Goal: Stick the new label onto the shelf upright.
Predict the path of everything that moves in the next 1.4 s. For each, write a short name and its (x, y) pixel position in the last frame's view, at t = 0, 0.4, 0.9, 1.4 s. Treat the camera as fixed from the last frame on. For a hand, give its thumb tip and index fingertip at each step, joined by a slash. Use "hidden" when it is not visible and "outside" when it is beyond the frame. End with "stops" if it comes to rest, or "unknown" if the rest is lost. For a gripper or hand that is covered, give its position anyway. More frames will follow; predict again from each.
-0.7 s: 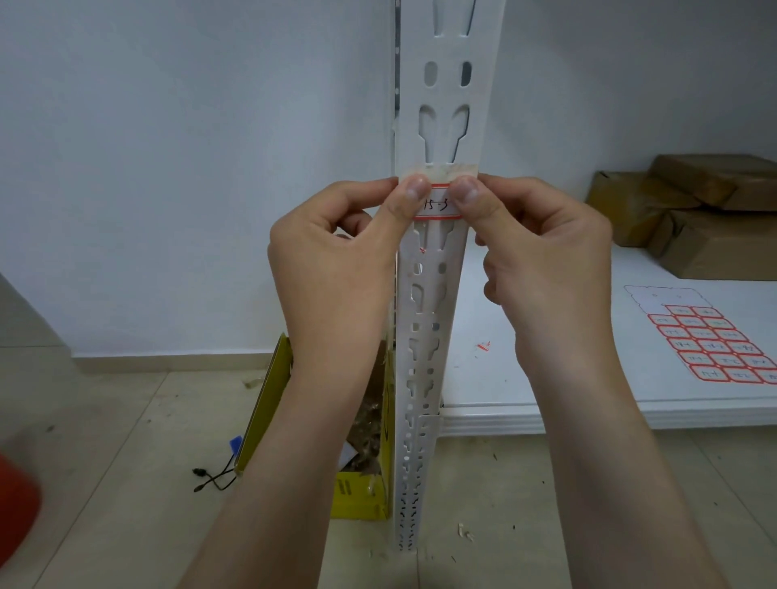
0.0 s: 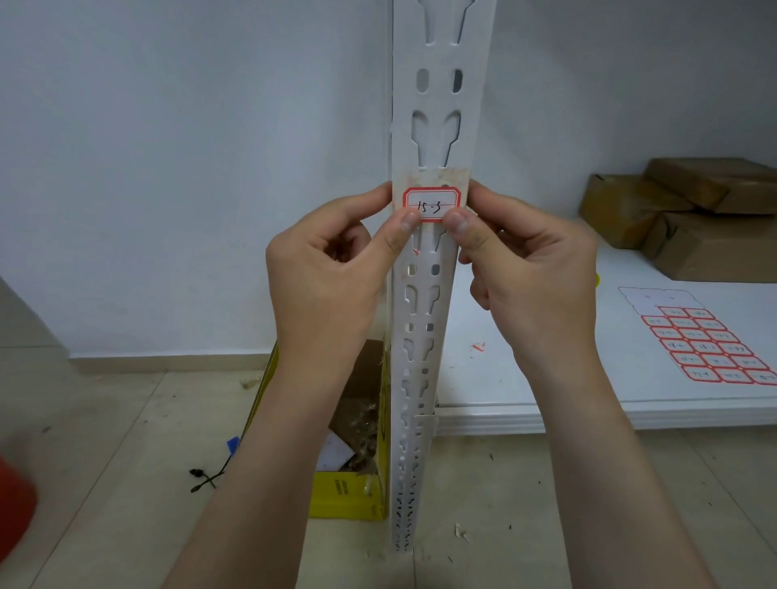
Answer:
left hand: (405, 207)/(385, 174) (405, 189)/(395, 183) (400, 189)/(394, 190) (397, 218)/(383, 184)
right hand: (455, 211)/(468, 163) (455, 197)/(455, 184) (458, 189)/(457, 192) (459, 217)/(457, 183)

